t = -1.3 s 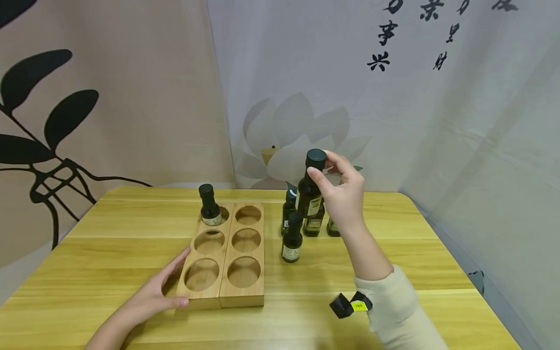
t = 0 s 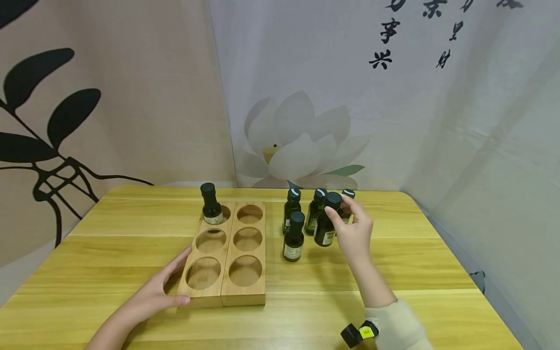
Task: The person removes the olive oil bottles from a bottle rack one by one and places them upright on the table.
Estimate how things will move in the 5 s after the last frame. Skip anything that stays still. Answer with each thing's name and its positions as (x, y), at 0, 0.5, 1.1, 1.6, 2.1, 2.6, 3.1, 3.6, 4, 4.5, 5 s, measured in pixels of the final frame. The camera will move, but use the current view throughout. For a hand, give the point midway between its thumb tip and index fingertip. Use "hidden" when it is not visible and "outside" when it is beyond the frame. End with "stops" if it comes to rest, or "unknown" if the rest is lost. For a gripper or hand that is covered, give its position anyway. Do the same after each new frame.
dark olive oil bottle: (326, 223) (322, 236) stops
dark olive oil bottle: (211, 206) (211, 206) (211, 206) (211, 206) (211, 206) (211, 206) (211, 206) (211, 206) (210, 206) (212, 204) (213, 192)
right hand: (326, 202) (321, 216) (320, 220) (322, 207) (290, 189) (234, 178) (205, 178) (202, 185) (201, 185) (203, 183) (205, 166)

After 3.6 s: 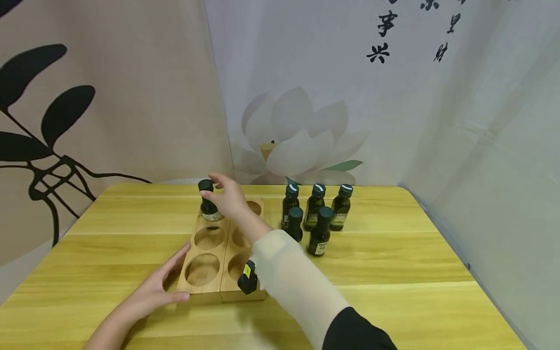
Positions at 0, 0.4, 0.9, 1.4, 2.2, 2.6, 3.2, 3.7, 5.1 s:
dark olive oil bottle: (208, 203) (208, 203) (210, 202) (211, 189) (234, 176) (259, 175) (302, 172) (342, 174) (357, 215)
right hand: (200, 182) (199, 182) (201, 180) (202, 163) (226, 146) (253, 144) (304, 139) (348, 140) (362, 190)

